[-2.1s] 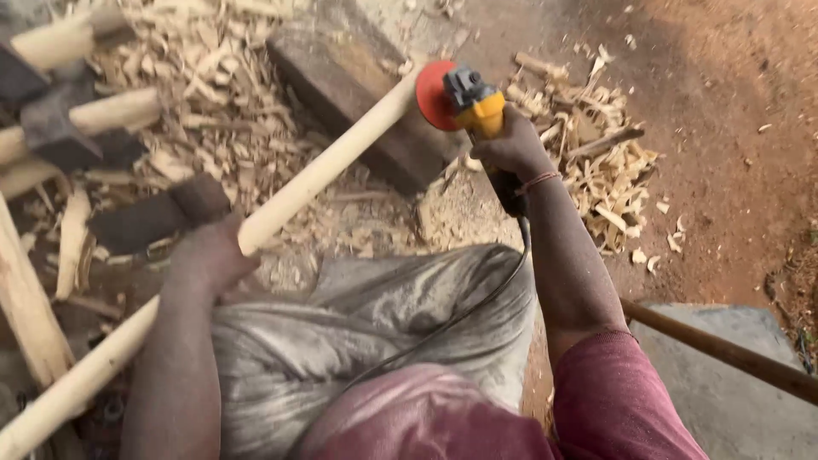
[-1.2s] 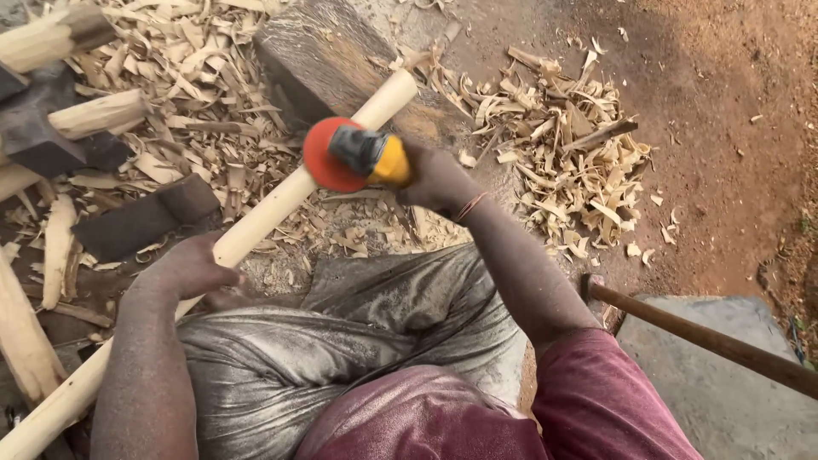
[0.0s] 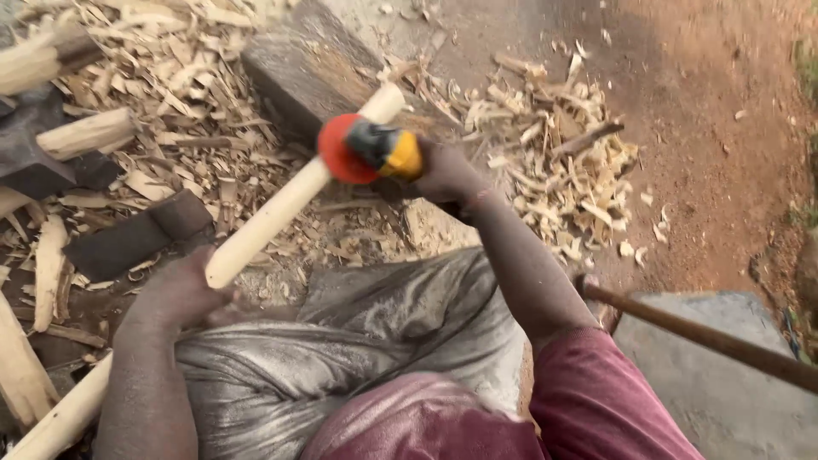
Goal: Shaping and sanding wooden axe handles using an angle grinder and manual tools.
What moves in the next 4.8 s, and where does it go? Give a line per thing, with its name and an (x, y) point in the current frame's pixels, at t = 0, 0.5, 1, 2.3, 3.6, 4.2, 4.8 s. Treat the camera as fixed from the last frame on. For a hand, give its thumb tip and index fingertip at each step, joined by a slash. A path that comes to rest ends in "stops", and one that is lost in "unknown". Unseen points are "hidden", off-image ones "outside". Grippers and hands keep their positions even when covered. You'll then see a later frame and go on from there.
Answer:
yellow angle grinder with red disc: (397, 155) (378, 166) (376, 169) (416, 129) (383, 133) (365, 151) (354, 159)
smooth pale wooden axe handle: (212, 275) (220, 268) (218, 271) (220, 273) (213, 278) (204, 284) (210, 292)
left hand: (238, 293)/(222, 262) (238, 291)/(226, 262) (237, 293)/(228, 260) (253, 284)/(235, 254) (257, 281)/(233, 250) (250, 278)/(235, 253) (260, 277)/(238, 241)
right hand: (403, 193)/(406, 149) (393, 200)/(391, 161) (383, 200)/(387, 158) (406, 162)/(409, 121) (382, 163)/(387, 124) (370, 179)/(377, 138) (348, 185)/(355, 143)

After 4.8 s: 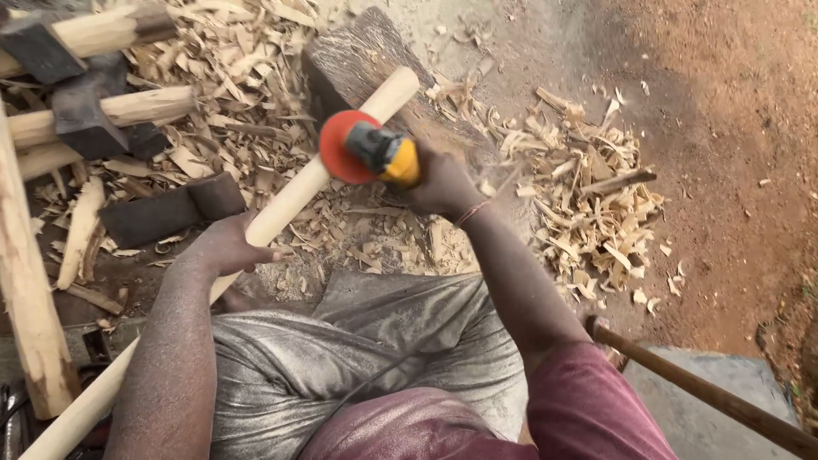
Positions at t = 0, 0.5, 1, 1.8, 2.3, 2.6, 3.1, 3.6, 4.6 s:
yellow angle grinder with red disc: (399, 161) (474, 131) (415, 185) (461, 164) (461, 153) (401, 197) (466, 157) (466, 150) (448, 163)
left hand: (282, 260)/(265, 221) (279, 267)/(277, 235) (297, 249)/(283, 227) (292, 249)/(286, 212) (293, 248)/(286, 220) (295, 249)/(289, 219) (303, 242)/(290, 214) (290, 250)/(285, 213) (306, 249)/(288, 214)
right hand: (389, 185)/(401, 146) (466, 167)/(480, 127) (432, 210)/(433, 178) (457, 198)/(465, 155) (454, 189)/(465, 147) (408, 222)/(410, 178) (460, 194)/(472, 156) (454, 189)/(463, 153) (442, 200)/(448, 161)

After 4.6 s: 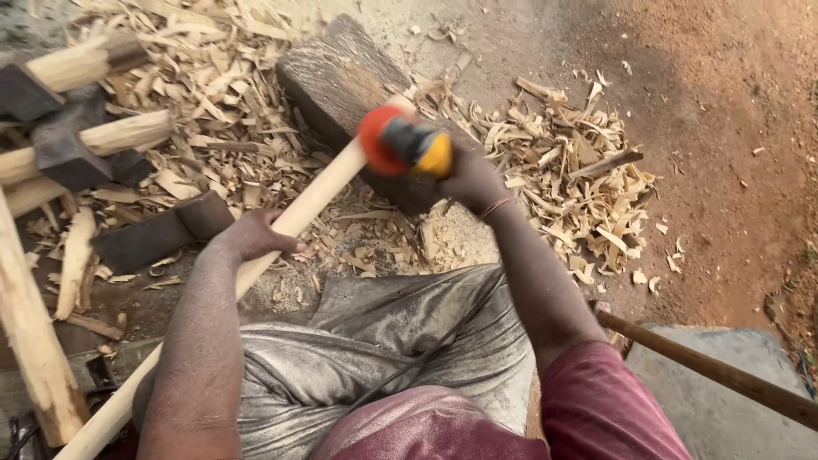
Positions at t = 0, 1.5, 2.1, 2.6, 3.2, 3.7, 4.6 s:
yellow angle grinder with red disc: (431, 153) (419, 159) (400, 178) (412, 175) (411, 164) (430, 156) (461, 145)
right hand: (430, 190)/(432, 151) (422, 188)/(432, 153) (404, 204)/(415, 168) (410, 200)/(427, 166) (411, 197)/(422, 156) (425, 189)/(440, 149) (453, 181)/(460, 139)

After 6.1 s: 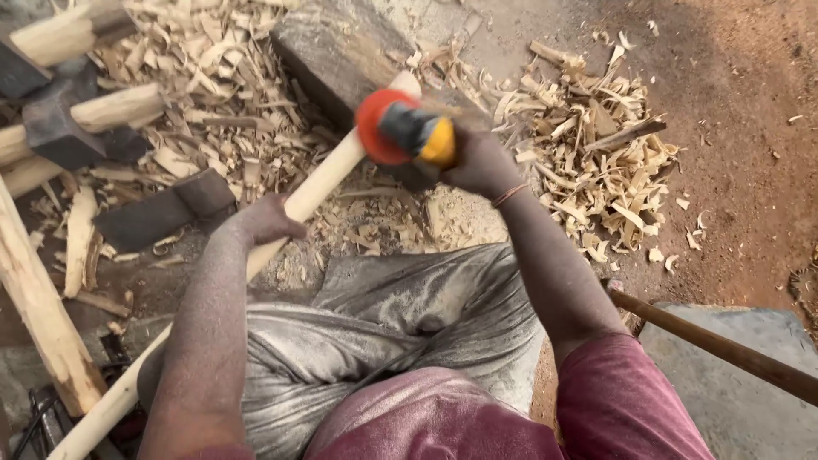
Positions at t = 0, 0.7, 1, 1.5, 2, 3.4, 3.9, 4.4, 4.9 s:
yellow angle grinder with red disc: (435, 141) (408, 165) (494, 115) (392, 173) (407, 154) (483, 167) (486, 165) (374, 169) outside
smooth pale wooden axe handle: (245, 266) (250, 263) (244, 265) (242, 262) (239, 268) (219, 227) (219, 227) (219, 227) (225, 216)
left hand: (302, 241)/(290, 215) (308, 239)/(293, 204) (314, 223)/(289, 193) (300, 231)/(286, 202) (299, 235)/(291, 206) (454, 276)/(460, 259) (454, 285)/(457, 270) (398, 231)/(370, 184) outside
right hand: (432, 176)/(442, 136) (414, 190)/(421, 151) (485, 155)/(497, 107) (410, 199)/(409, 161) (400, 186)/(421, 141) (475, 172)/(456, 160) (481, 174)/(455, 161) (381, 182)/(340, 146) (270, 203)/(241, 145)

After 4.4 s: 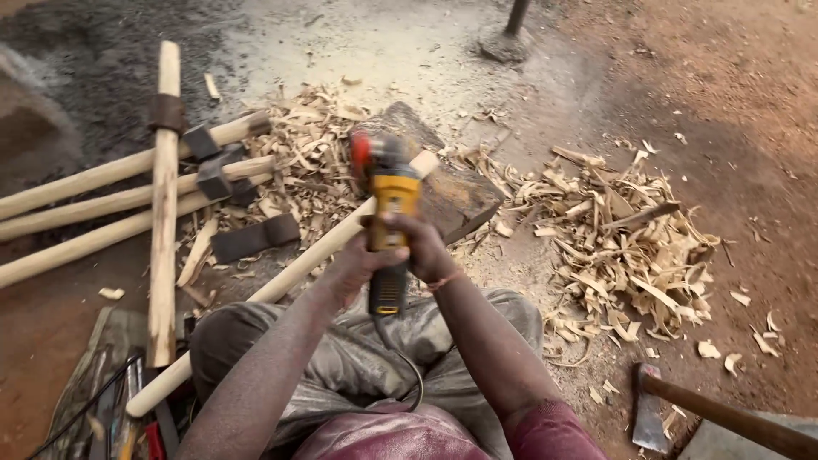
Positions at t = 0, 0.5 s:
yellow angle grinder with red disc: (392, 215) outside
smooth pale wooden axe handle: (284, 281) (313, 265)
left hand: (403, 255)/(397, 233) outside/(24, 416)
right hand: (388, 216)/(373, 201) (341, 256)/(330, 217)

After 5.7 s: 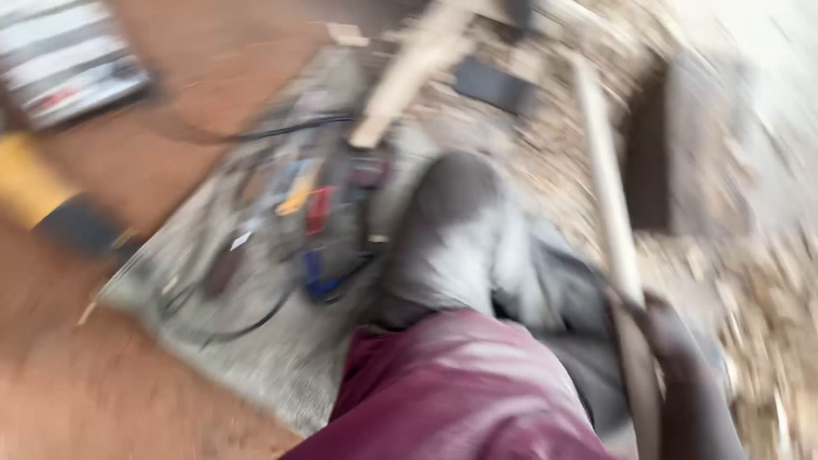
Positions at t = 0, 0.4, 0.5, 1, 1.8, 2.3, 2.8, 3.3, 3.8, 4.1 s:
smooth pale wooden axe handle: (621, 256) (613, 323) (615, 324) (593, 299) (603, 297) (581, 265) (591, 276) (608, 215) (612, 170) (621, 173)
dark iron axe head: (493, 87) (493, 87) (493, 87) (478, 127) (556, 104) (547, 102) (580, 114) (601, 171) (611, 200) (614, 211)
right hand: (619, 300)/(616, 300) (601, 325)/(601, 320) (602, 326)/(602, 322) (580, 327)/(582, 319) (590, 342)/(598, 328) (571, 404)/(599, 389) (590, 421)/(624, 398) (585, 235)/(622, 216) (564, 295)/(595, 281) (566, 269)/(587, 251)

